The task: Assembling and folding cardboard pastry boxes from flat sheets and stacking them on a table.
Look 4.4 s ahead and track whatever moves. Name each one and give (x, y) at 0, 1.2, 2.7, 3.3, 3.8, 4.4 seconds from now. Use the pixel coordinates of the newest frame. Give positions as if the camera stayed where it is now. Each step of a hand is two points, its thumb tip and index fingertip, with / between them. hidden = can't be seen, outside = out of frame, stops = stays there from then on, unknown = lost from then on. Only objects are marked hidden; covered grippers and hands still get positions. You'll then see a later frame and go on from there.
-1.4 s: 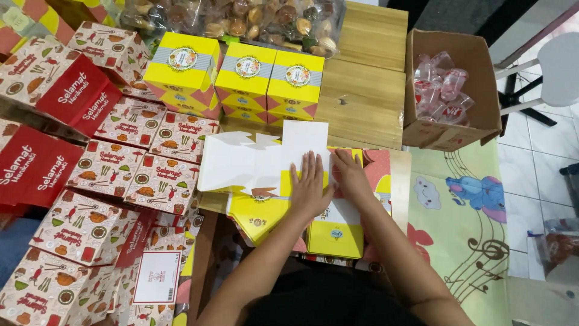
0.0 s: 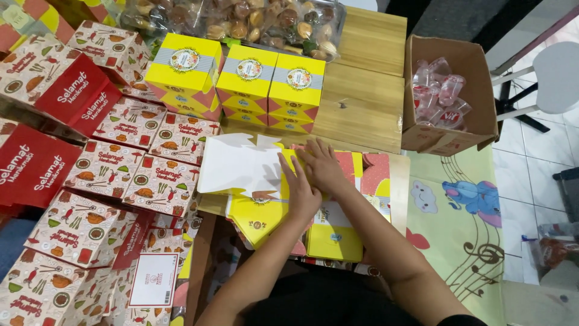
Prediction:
yellow cardboard pastry box: (279, 168) (284, 169) (282, 166) (285, 163) (289, 162) (297, 171)
left hand: (310, 185)/(294, 153) (324, 189)/(315, 155) (260, 201)/(273, 179) (290, 194)/(293, 186) (299, 194)/(302, 188) (299, 212)/(305, 212)
right hand: (308, 165)/(298, 153) (349, 195)/(346, 189) (327, 195)/(317, 188) (321, 190)/(321, 191) (319, 191)/(317, 192) (338, 183)/(342, 171)

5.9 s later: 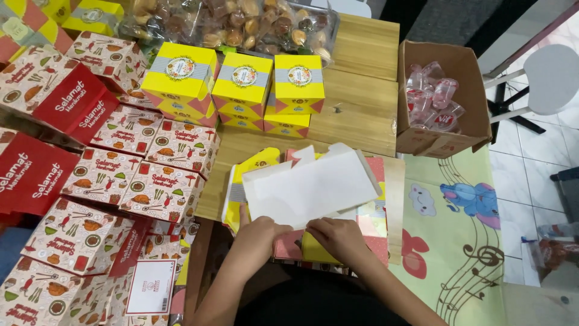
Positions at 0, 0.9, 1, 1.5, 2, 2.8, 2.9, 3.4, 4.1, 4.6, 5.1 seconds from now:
yellow cardboard pastry box: (309, 186) (318, 166) (316, 169) (313, 168) stops
left hand: (265, 239)/(298, 234) (294, 189)/(288, 194) (296, 191)/(290, 193) (301, 200)/(295, 199) (299, 206)/(298, 190) (289, 198)/(285, 198) (293, 199)/(290, 200) (294, 201)/(294, 201) (298, 199)/(293, 198) (288, 195)/(285, 196) (295, 198)/(292, 197)
right hand: (309, 229)/(311, 226) (338, 204)/(336, 199) (331, 204)/(327, 203) (314, 199)/(311, 198) (316, 197)/(314, 196) (310, 202)/(307, 200) stops

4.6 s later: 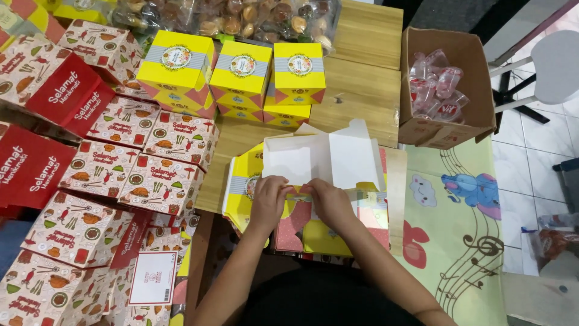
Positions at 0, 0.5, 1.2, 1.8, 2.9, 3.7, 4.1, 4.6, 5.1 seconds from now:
yellow cardboard pastry box: (313, 161) (312, 161) (311, 170) (307, 169) (308, 170) (305, 169) (304, 171) (305, 168) (306, 181)
left hand: (289, 188)/(286, 188) (296, 190)/(293, 189) (264, 167)/(259, 159) (271, 166)/(273, 159) (274, 186)/(273, 163) (277, 183)/(272, 178) (253, 128)/(264, 132) (272, 153)/(271, 123) (267, 185)/(277, 161)
right hand: (311, 190)/(309, 190) (310, 192)/(305, 191) (320, 202)/(324, 207) (329, 194)/(326, 190) (335, 191)/(327, 184) (335, 183)/(338, 164) (350, 140)/(342, 133) (341, 157)/(353, 116) (344, 184)/(335, 158)

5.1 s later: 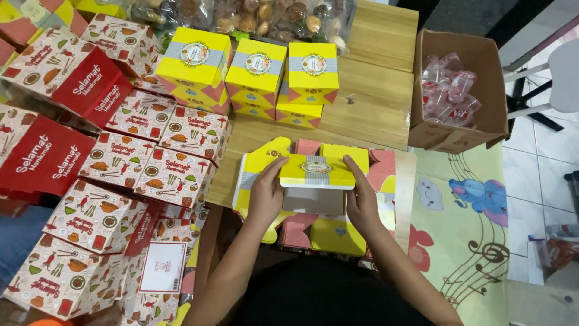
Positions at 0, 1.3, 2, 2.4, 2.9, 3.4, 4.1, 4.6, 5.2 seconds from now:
yellow cardboard pastry box: (316, 179) (316, 164) (319, 169) (316, 169) (314, 161) stops
left hand: (278, 182)/(288, 159) (285, 169)/(289, 144) (291, 179)/(290, 150) (287, 183)/(291, 152) (280, 177)/(291, 155) (283, 186)/(291, 162) (286, 185)/(286, 176) (288, 186)/(286, 172) (286, 186)/(288, 179)
right hand: (353, 184)/(346, 159) (345, 170)/(346, 144) (345, 172)/(342, 147) (341, 183)/(340, 154) (345, 173)/(340, 151) (340, 181)/(337, 157) (344, 182)/(342, 176) stops

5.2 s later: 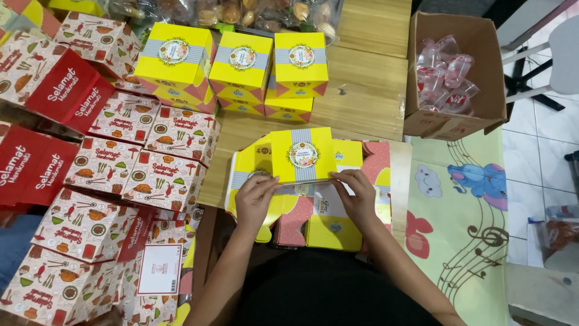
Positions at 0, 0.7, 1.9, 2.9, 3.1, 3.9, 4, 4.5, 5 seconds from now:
yellow cardboard pastry box: (303, 157) (303, 156) (269, 82) (157, 34) stops
small yellow pastry box: (300, 63) (300, 63) (300, 63) (300, 63) (300, 63) (300, 63) (300, 63) (301, 64) (267, 34)
left hand: (278, 185)/(279, 178) (277, 184)/(271, 168) (251, 104)/(231, 93) (126, 47)/(126, 49) (130, 48)/(124, 49) (205, 113)/(188, 105) (253, 127)/(249, 115) (302, 107)/(285, 79) (271, 85)/(240, 52)
right hand: (335, 179)/(333, 173) (333, 178)/(333, 168) (291, 137)/(299, 107) (195, 90)/(190, 56) (193, 98)/(187, 56) (312, 75)/(319, 55) (332, 81)/(341, 66) (327, 86)/(329, 76) (298, 74)/(299, 49)

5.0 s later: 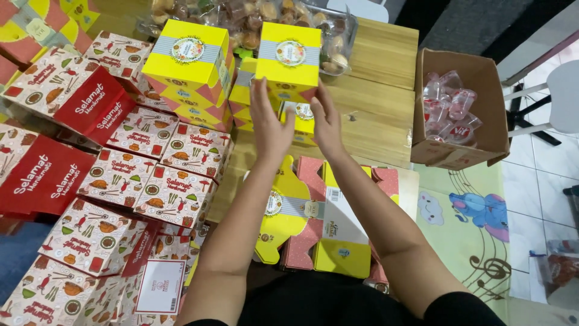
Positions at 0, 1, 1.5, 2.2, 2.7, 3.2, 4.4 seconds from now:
small yellow pastry box: (289, 61) (260, 67) stops
left hand: (288, 107)/(262, 75) (274, 113)/(255, 80) (276, 113)/(258, 83) (280, 208)/(265, 187) (279, 198)/(258, 180) (265, 197)/(239, 182) (234, 199)/(239, 189)
right hand: (314, 98)/(316, 75) (284, 107)/(271, 88) (287, 105)/(272, 90) (377, 204)/(387, 183) (378, 212)/(399, 195) (390, 212)/(399, 189) (388, 213)/(398, 195)

